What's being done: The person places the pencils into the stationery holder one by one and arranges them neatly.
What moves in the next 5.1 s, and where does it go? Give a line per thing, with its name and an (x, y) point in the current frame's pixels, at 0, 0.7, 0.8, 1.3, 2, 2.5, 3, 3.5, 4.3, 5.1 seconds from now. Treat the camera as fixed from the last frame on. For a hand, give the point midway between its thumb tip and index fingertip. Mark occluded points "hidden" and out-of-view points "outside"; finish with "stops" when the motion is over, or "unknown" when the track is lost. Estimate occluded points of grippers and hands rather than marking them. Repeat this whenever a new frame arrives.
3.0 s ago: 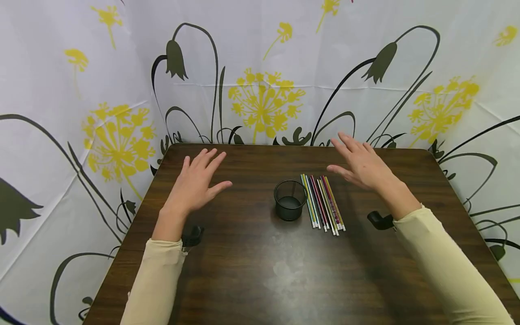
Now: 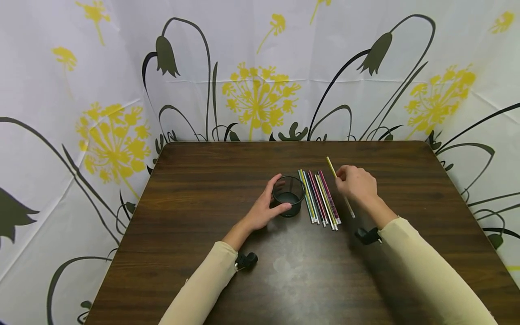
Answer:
yellow pencil: (340, 187) (308, 163) (303, 169) (296, 183) (294, 187) (291, 186) (290, 182) stops
right hand: (326, 177) (297, 158) (292, 164) (284, 182) (281, 189) (280, 186) (279, 181) (278, 176) (278, 174) (310, 174)

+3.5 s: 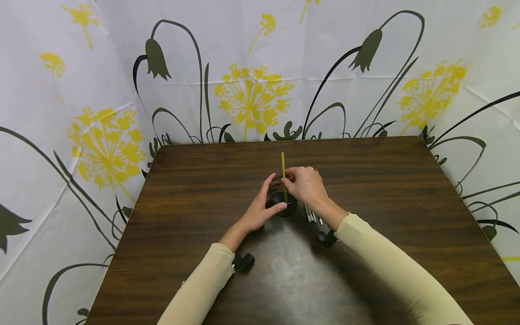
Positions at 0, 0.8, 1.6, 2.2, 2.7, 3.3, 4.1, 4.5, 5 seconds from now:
red pencil: (327, 195) (327, 195) (327, 195) (327, 195) (328, 195) (334, 196) (320, 155) (304, 158) (292, 176)
right hand: (273, 176) (273, 174) (304, 173) (313, 188) (315, 188) (319, 187) (308, 149) (293, 154) (281, 174)

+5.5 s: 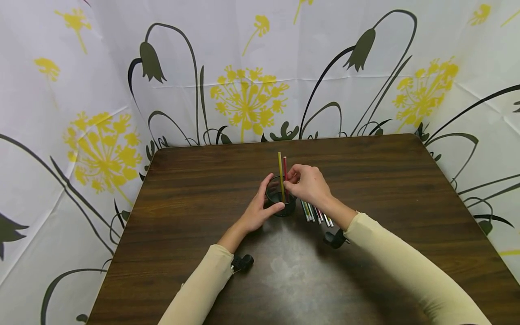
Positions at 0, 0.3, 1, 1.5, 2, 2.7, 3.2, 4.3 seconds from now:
right hand: (277, 181) (276, 181) (275, 179) (274, 177) (273, 177) (297, 170) (309, 186) (313, 188)

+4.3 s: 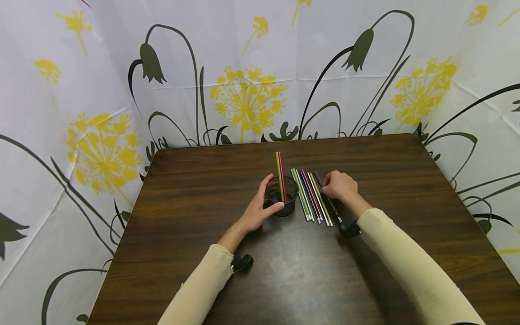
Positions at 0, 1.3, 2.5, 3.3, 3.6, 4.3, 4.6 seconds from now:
dark blue pencil: (328, 197) (300, 156) (281, 184) (281, 182) (279, 180) stops
right hand: (313, 188) (289, 152) (271, 183) (270, 180) stops

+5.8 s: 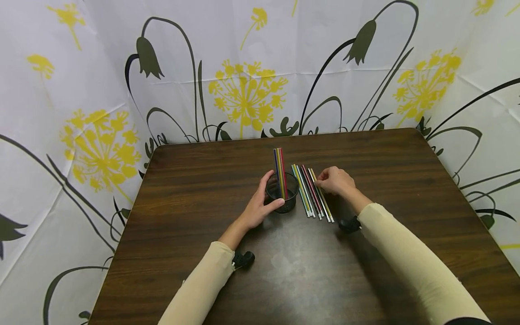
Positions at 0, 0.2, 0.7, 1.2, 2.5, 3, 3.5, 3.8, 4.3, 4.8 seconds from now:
yellow pencil: (323, 195) (322, 195) (326, 198) (327, 196) (291, 165) (288, 176) stops
right hand: (306, 183) (307, 185) (310, 187) (311, 185) (281, 160) (277, 173) (277, 173) (276, 172) stops

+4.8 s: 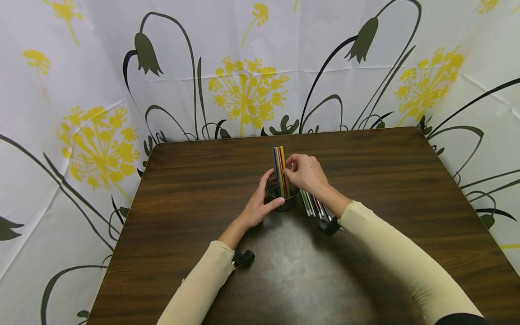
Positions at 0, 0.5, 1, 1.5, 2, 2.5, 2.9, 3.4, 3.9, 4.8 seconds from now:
black pencil: (320, 196) (320, 196) (321, 196) (325, 197) (324, 190) (309, 153) (287, 167) (283, 181) (280, 179) (275, 171)
right hand: (275, 168) (291, 164) (304, 182) (308, 184) (309, 174) (301, 142) (279, 158) (272, 173) (270, 175) (265, 165)

